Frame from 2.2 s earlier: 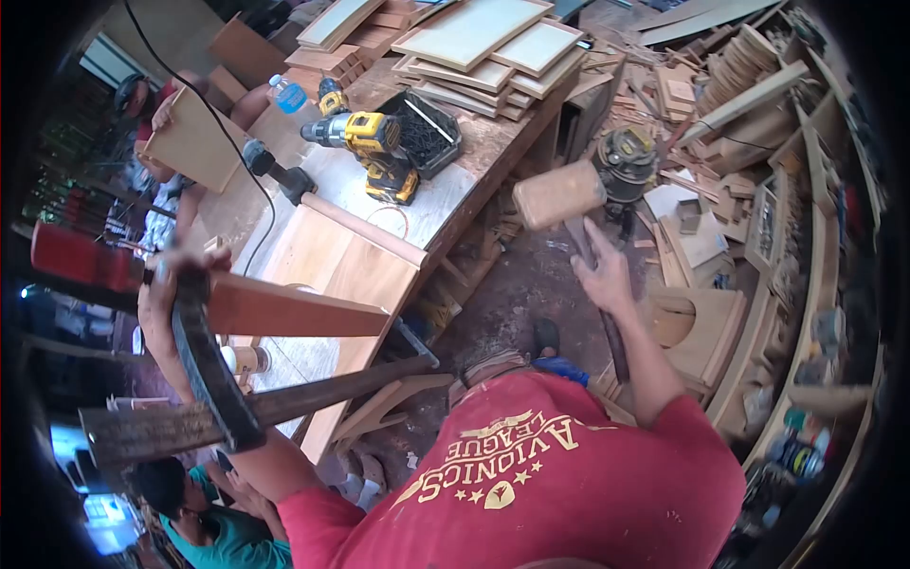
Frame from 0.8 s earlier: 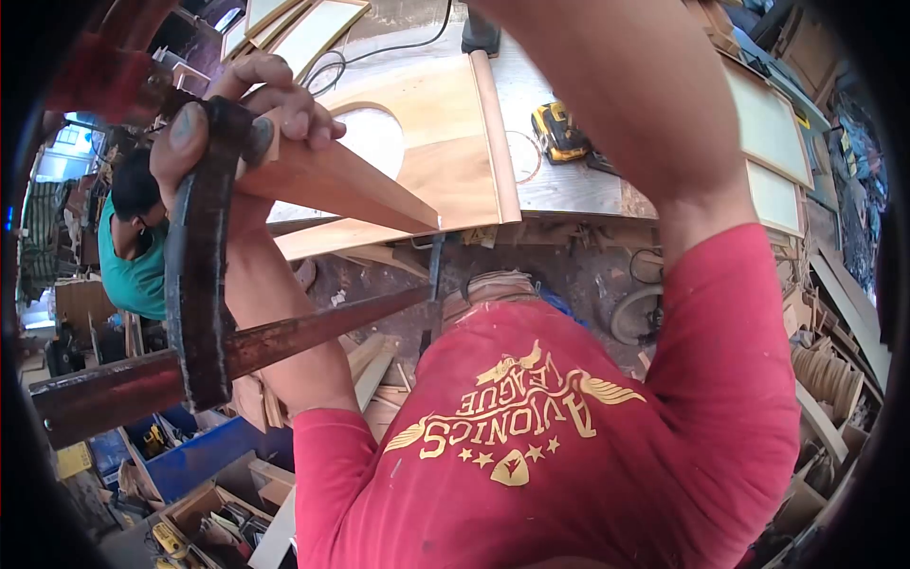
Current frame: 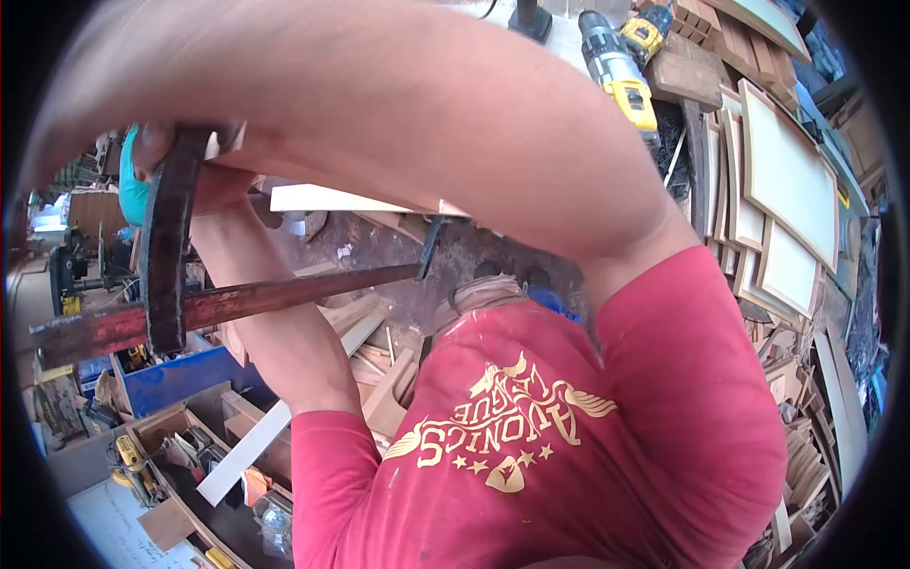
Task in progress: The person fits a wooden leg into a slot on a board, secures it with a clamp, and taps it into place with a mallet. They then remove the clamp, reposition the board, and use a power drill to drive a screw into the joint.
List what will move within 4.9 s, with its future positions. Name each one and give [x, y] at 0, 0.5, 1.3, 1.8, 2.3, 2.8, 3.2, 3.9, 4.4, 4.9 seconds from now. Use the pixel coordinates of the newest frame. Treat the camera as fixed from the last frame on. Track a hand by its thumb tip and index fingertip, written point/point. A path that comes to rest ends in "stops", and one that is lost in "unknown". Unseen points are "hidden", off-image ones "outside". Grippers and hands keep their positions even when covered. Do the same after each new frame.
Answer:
metal bar clamp with red handle: [178, 313] [180, 309] [221, 278] [208, 273] [236, 298] [416, 130] [470, 135] [254, 70] [103, 108] [181, 6]
wooden leg: [334, 174] [326, 172] [311, 168] [348, 190] [351, 168] [378, 131] [419, 131] [297, 14] outside outside
wooden board with U-shaped cutout: [348, 199] [348, 199] [348, 199] [348, 199] [348, 199] [304, 213] [302, 202] [241, 197] [324, 66] [366, 25]
white glue bottle with red cap: [311, 85] [311, 85] [311, 85] [311, 85] [311, 85] [311, 85] [311, 85] [311, 85] [319, 98] [274, 115]
left hand: [123, 130]/[187, 74] [122, 164]/[206, 67] [132, 149]/[191, 47] [158, 153]/[168, 114] [387, 306]/[384, 299] [368, 226]/[359, 190] [349, 211]/[355, 187] [284, 185]/[276, 157] [302, 124]/[261, 116] [272, 107]/[243, 108]
right hand: [58, 135]/[71, 112] [46, 155]/[64, 130] unknown

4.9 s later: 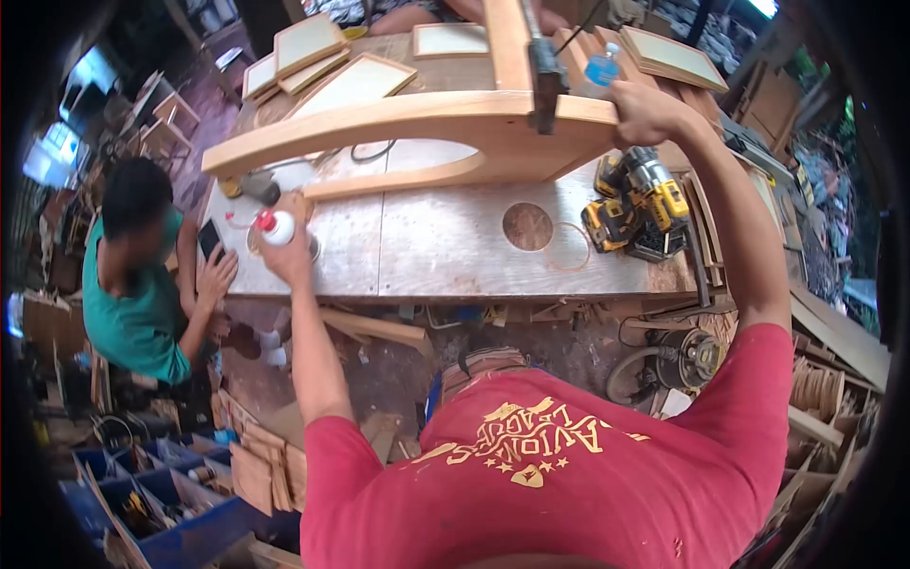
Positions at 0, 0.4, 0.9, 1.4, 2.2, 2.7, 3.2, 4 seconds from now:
metal bar clamp with red handle: [539, 50] [542, 20] [522, 25] [526, 29] outside outside outside outside
wooden leg: [506, 40] [507, 19] [524, 3] [512, 14] [532, 24] [514, 13] [482, 9] [510, 24]
wooden board with U-shaped cutout: [476, 135] [486, 131] [503, 152] [503, 179] [506, 168] [517, 168] [521, 168] [537, 164]
white glue bottle with red cap: [279, 229] [276, 228] [299, 243] stops
left hand: [301, 219]/[262, 218] [318, 213]/[255, 215] [377, 165]/[347, 137] [378, 184]/[352, 138] [512, 47]/[490, 53] [545, 76]/[506, 75] [519, 47]/[470, 39] [555, 65]/[492, 42]
right hand: [626, 139]/[618, 123] [619, 125]/[610, 111] [631, 154]/[624, 138] [640, 164]/[625, 139] [636, 156]/[609, 125] [687, 151]/[684, 103] [656, 219]/[655, 213] [712, 147]/[709, 141]

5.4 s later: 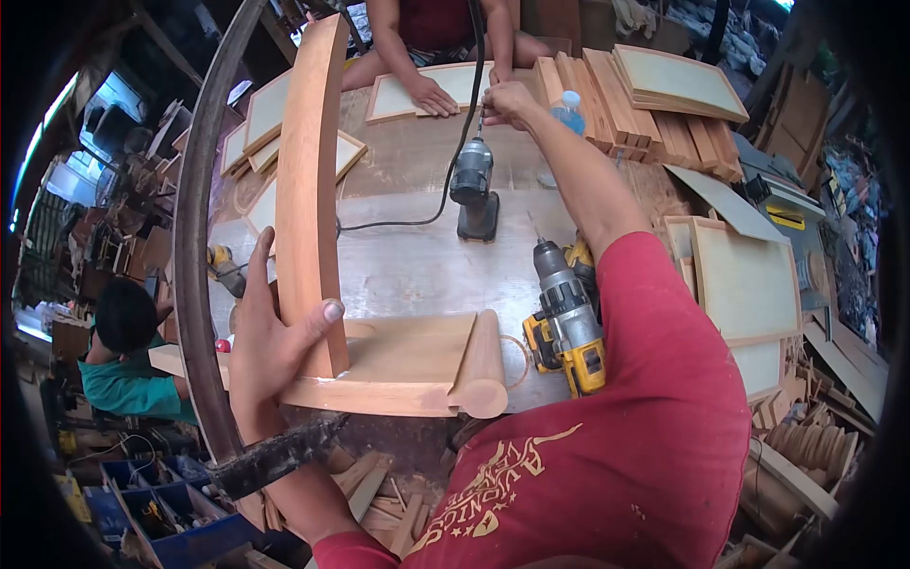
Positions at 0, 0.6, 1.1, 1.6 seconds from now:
metal bar clamp with red handle: [192, 242] [200, 247] [218, 237] [217, 250]
wooden leg: [309, 192] [311, 193] [301, 210] [296, 227]
wooden board with U-shaped cutout: [391, 370] [382, 361] [352, 384] [347, 401]
dark cordless impact driver: [473, 188] [473, 188] [473, 200] [493, 133]
left hand: [339, 305]/[267, 233] [341, 281]/[274, 222] [335, 306]/[267, 238] [337, 331]/[268, 257]
right hand: [482, 100]/[480, 102] [482, 101]/[492, 111] [444, 170]/[478, 159] [491, 77]/[532, 64]

